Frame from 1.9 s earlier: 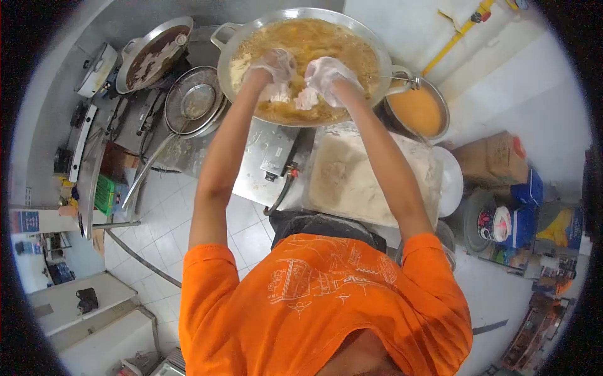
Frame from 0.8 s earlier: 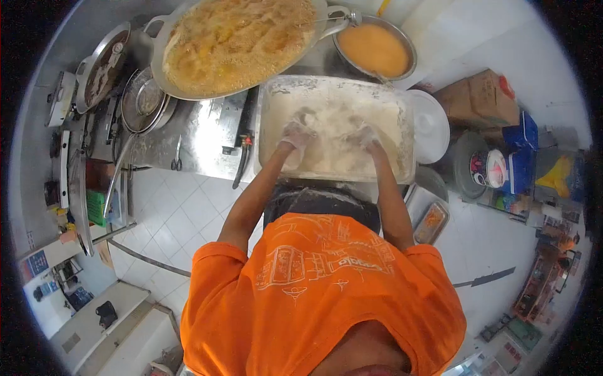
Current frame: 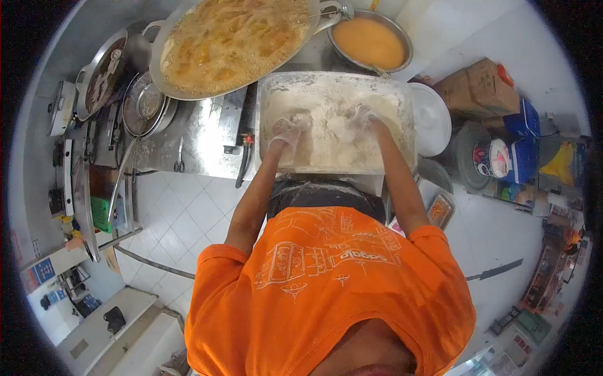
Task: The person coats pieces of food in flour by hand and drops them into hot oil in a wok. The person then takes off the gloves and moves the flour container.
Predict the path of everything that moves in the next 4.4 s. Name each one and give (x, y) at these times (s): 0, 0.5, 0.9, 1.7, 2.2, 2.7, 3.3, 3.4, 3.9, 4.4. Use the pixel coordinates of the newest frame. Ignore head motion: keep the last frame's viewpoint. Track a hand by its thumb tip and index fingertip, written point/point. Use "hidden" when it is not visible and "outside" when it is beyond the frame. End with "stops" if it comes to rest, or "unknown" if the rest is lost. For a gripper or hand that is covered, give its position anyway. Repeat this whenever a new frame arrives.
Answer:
flour-coated food piece: hidden hidden (352, 123) (302, 10) (259, 2) hidden hidden hidden hidden hidden
flour-coated food piece: hidden hidden (303, 118) (280, 105) (203, 46) hidden hidden hidden hidden hidden
left hand: (297, 133)/(296, 125) (301, 123)/(299, 119) (304, 123)/(302, 118) (292, 108)/(285, 107) (219, 51)/(215, 44) outside (330, 119)/(327, 106) (313, 123)/(306, 112) (324, 108)/(324, 95) (316, 103)/(304, 98)
right hand: (350, 128)/(350, 118) (339, 137)/(344, 123) (344, 128)/(355, 124) (304, 20)/(318, 12) outside (368, 105)/(368, 102) (347, 122)/(349, 115) (357, 129)/(358, 122) (370, 139)/(371, 132) (374, 136)/(375, 126)

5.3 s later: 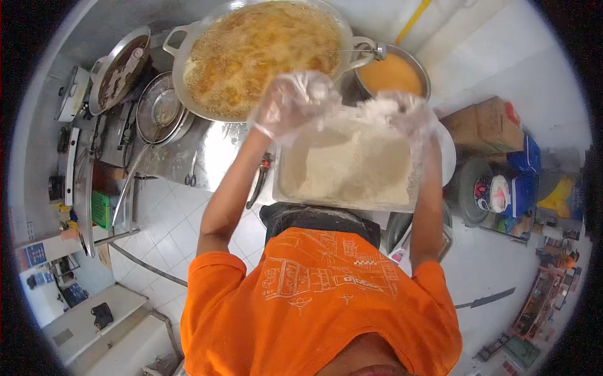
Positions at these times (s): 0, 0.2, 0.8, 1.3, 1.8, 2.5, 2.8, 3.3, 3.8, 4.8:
flour-coated food piece: (320, 92) (286, 66) hidden hidden hidden hidden hidden hidden hidden hidden
flour-coated food piece: (379, 110) (310, 67) hidden hidden hidden hidden hidden hidden hidden hidden
left hand: (329, 99)/(333, 89) (274, 84)/(276, 68) (279, 125)/(280, 116) (331, 167)/(326, 161) (326, 165)/(324, 156) (316, 162)/(315, 155) (340, 159)/(342, 150) (336, 168)/(328, 151) (325, 166)/(322, 158) (340, 168)/(334, 165)
right hand: (388, 116)/(385, 99) (322, 73)/(316, 57) (303, 108)/(301, 91) (387, 185)/(391, 177) (361, 170)/(355, 164) (382, 163)/(380, 156) (362, 162)/(360, 158) (363, 177)/(366, 166) (361, 183)/(360, 169) (388, 167)/(386, 163)

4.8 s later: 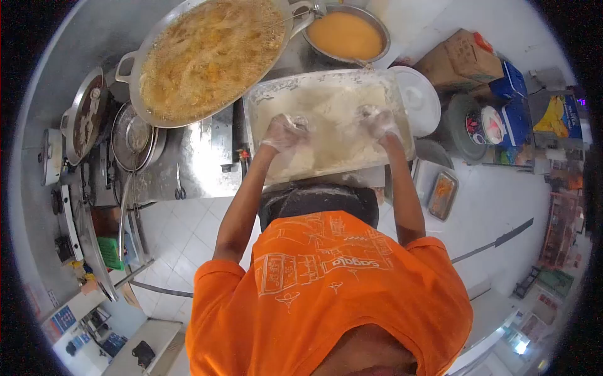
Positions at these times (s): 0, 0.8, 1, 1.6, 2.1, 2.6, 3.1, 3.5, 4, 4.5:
flour-coated food piece: (298, 124) (233, 71) (201, 32) (179, 21) (214, 11) hidden hidden hidden hidden hidden
flour-coated food piece: (366, 118) (347, 49) (301, 3) (224, 6) hidden hidden hidden hidden hidden hidden
left hand: (311, 132)/(304, 132) (230, 62)/(235, 53) (178, 28)/(187, 17) (164, 10)/(167, 6) outside outside (302, 129)/(294, 125) (307, 137)/(311, 131) (304, 134)/(293, 125) (293, 117)/(286, 118)
right hand: (363, 119)/(360, 116) (368, 33)/(360, 29) outside outside (284, 24)/(285, 25) (346, 129)/(347, 125) (348, 123)/(347, 117) (370, 128)/(368, 123) (371, 123)/(367, 118) (374, 131)/(377, 125)

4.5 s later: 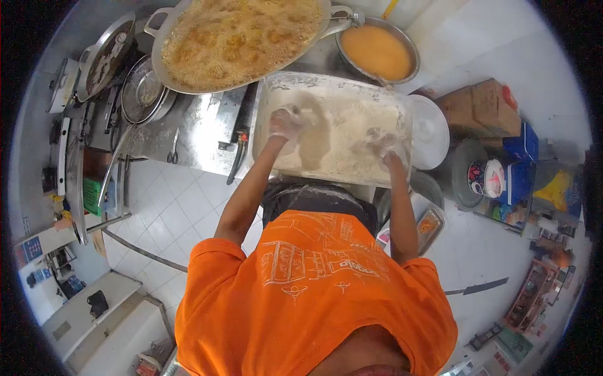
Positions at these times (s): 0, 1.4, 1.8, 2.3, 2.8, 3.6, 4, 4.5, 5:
flour-coated food piece: (295, 115) hidden (236, 49) hidden hidden hidden hidden hidden hidden
flour-coated food piece: hidden hidden hidden hidden hidden hidden (386, 138) (376, 156) (363, 130)
left hand: (301, 115)/(294, 114) (213, 63)/(214, 42) (316, 133)/(310, 119) (327, 146)/(331, 137) (315, 148)/(312, 142) (330, 158)/(324, 147) (320, 156)/(321, 141) (325, 143)/(322, 133) (320, 139)/(316, 139)
right hand: (376, 151)/(381, 147) (232, 37)/(237, 28) (332, 145)/(335, 132) (381, 162)/(382, 158) (358, 147)/(359, 144) (358, 137)/(361, 133) (374, 147)/(381, 144) (373, 158)/(379, 150) (359, 133)/(368, 126)

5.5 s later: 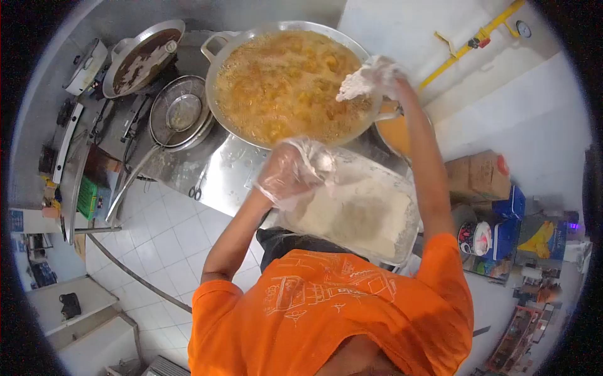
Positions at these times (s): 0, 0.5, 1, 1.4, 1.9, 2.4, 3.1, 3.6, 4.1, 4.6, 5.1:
flour-coated food piece: (323, 164) (275, 72) hidden hidden hidden hidden hidden hidden hidden hidden hidden
left hand: (327, 171)/(320, 152) (274, 57)/(270, 50) (281, 19)/(276, 14) (355, 76)/(349, 55) (320, 217)/(319, 203) (351, 214)/(347, 211) (338, 209)/(343, 201) (346, 212)/(354, 207) (354, 206)/(359, 201) (381, 209)/(381, 204) (387, 208)/(385, 204)
right hand: (374, 76)/(375, 73) (364, 115)/(370, 107) (378, 205)/(379, 203) (329, 193)/(330, 188) (372, 217)/(372, 214) (363, 216)/(367, 207) (379, 221)/(378, 217) (362, 209)/(363, 202) (384, 204)/(372, 199) (386, 205)/(384, 202) (399, 205)/(389, 197)

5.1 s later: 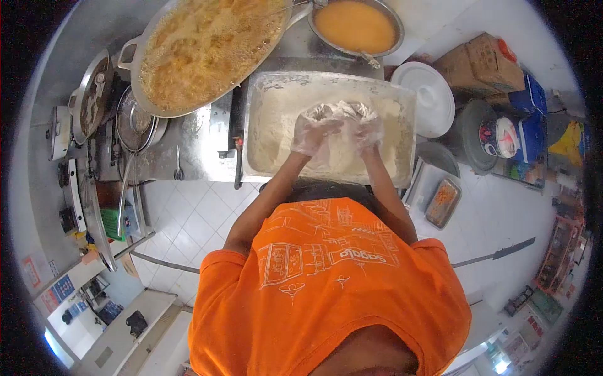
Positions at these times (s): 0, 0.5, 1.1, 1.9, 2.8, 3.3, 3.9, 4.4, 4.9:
left hand: (336, 119)/(336, 114) (341, 122)/(338, 107) (342, 128)/(342, 107) (328, 125)/(327, 108) (335, 117)/(337, 113) (330, 125)/(328, 106) (334, 108)/(343, 96) (335, 115)/(341, 104) (369, 152)/(374, 141)
right hand: (362, 111)/(349, 105) (371, 114)/(360, 101) (366, 117)/(362, 113) (368, 123)/(368, 103) (378, 116)/(360, 106) (384, 122)/(374, 108) (381, 135)/(371, 126) (377, 132)/(366, 125) (366, 112)/(366, 106)

